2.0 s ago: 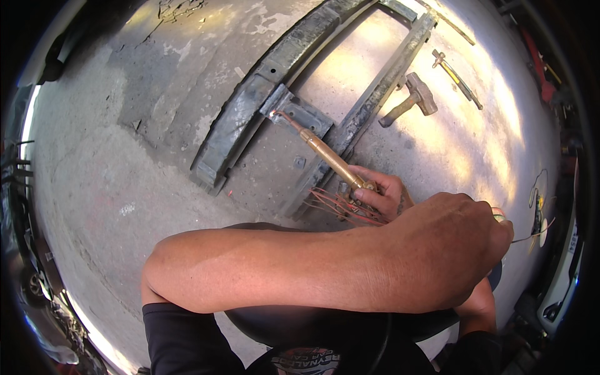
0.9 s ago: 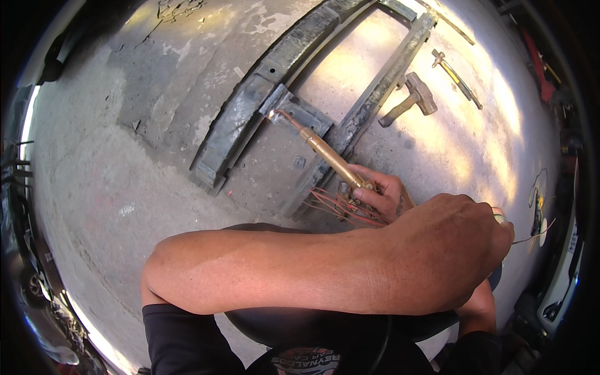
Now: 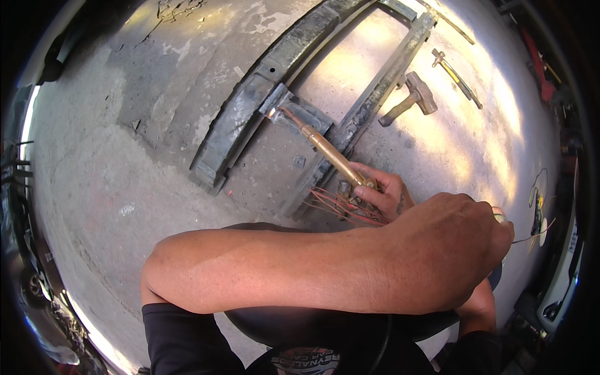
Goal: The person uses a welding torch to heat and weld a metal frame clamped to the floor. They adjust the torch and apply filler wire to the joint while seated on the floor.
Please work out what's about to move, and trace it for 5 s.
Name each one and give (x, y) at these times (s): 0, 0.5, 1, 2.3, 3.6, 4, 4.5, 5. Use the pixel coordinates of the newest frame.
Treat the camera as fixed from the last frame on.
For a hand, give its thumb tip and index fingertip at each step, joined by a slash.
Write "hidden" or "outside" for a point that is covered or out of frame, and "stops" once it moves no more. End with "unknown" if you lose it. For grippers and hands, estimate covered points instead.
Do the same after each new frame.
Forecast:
brass gas welding torch: (333, 155) (332, 153) (334, 152) (335, 150) (343, 145) stops
right hand: (360, 191)/(352, 169) (359, 190)/(352, 168) (359, 186)/(353, 165) (360, 183)/(354, 161) (361, 177)/(356, 156) (362, 175)/(358, 155) stops

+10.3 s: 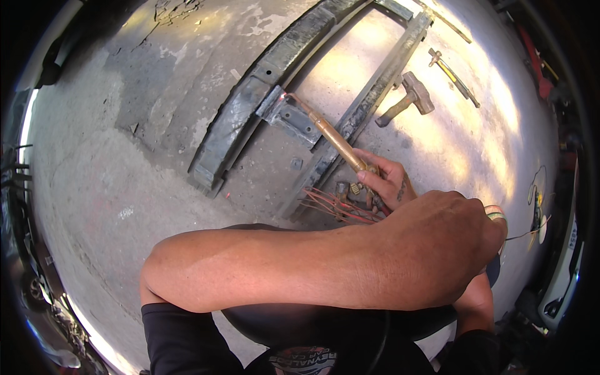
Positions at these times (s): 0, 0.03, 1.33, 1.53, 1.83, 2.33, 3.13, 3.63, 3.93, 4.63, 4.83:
brass gas welding torch: (341, 144) (341, 144) (333, 149) (332, 150) (331, 151) (327, 153) stops
left hand: (452, 261)/(462, 247) (453, 261)/(462, 247) (454, 265)/(463, 249) (454, 266)/(463, 250) (455, 265)/(463, 249) (466, 261)/(470, 241) (473, 262)/(469, 242) (457, 262)/(468, 242) stops
right hand: (361, 173)/(356, 152) (361, 174)/(355, 152) (358, 181)/(350, 160) (359, 183)/(350, 162) (359, 184)/(350, 164) (355, 189)/(347, 167) stops

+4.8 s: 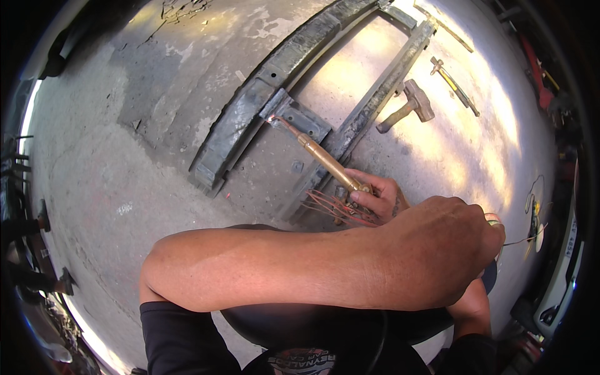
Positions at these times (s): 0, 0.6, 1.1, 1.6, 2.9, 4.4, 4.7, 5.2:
brass gas welding torch: (328, 162) (329, 162) (329, 162) (332, 158) (338, 151) (341, 147) stops
right hand: (355, 197)/(349, 178) (357, 195)/(349, 174) (357, 198)/(348, 178) (358, 192)/(350, 170) (358, 183)/(354, 163) (361, 178)/(357, 157) stops

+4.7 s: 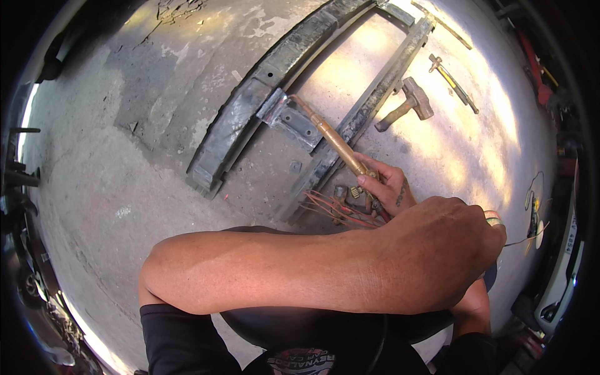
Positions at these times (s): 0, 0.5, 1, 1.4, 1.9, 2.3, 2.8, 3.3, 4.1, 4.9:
brass gas welding torch: (340, 146) (341, 146) (341, 146) (339, 148) (337, 150) (336, 151) (334, 153) (334, 155) (330, 160) (328, 163)
right hand: (361, 177)/(356, 156) (361, 178)/(356, 156) (362, 178)/(357, 157) (361, 179)/(356, 159) (361, 182)/(354, 162) (360, 184)/(354, 163) (360, 187)/(352, 165) (359, 188)/(351, 166) (358, 195)/(348, 172) (355, 198)/(347, 178)

